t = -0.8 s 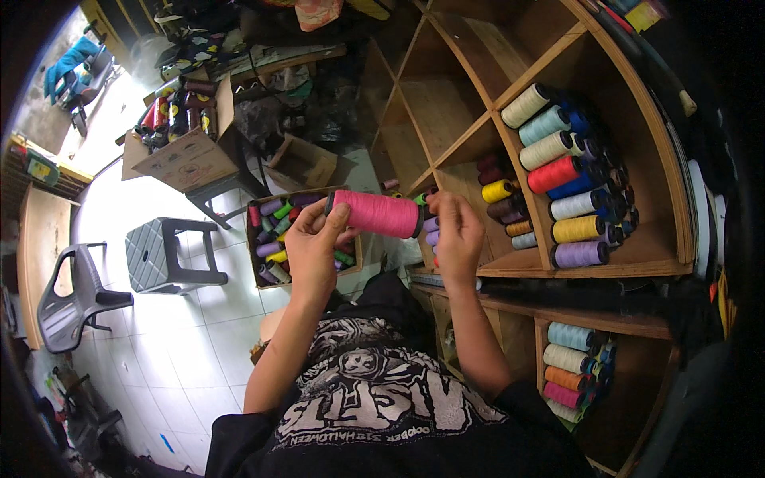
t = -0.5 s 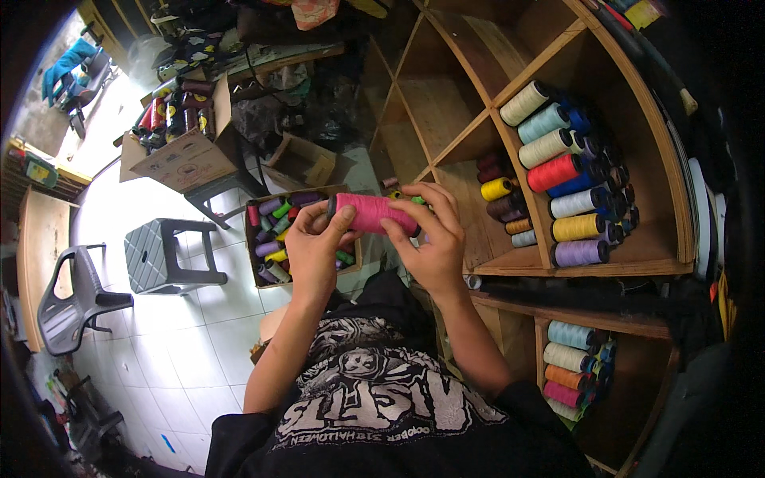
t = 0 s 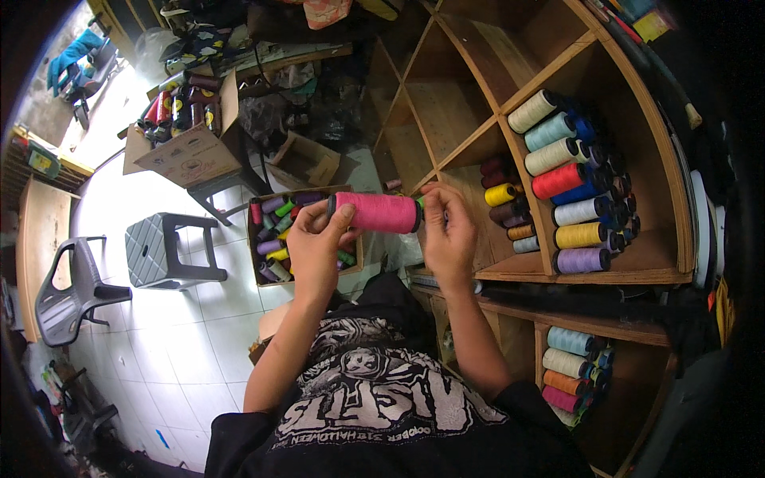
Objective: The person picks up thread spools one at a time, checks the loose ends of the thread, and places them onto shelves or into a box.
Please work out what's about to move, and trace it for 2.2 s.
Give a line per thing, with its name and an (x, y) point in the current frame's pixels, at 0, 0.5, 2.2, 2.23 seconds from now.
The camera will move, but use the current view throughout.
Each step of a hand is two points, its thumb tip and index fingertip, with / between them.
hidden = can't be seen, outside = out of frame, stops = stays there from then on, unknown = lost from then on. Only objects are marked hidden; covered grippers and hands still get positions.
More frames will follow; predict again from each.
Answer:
left hand: (345, 205)/(337, 205) (329, 196)/(342, 204) (342, 201)/(345, 216) (342, 201)/(345, 216)
right hand: (426, 199)/(425, 202) (412, 228)/(419, 199) (396, 217)/(400, 209) (396, 217)/(399, 210)

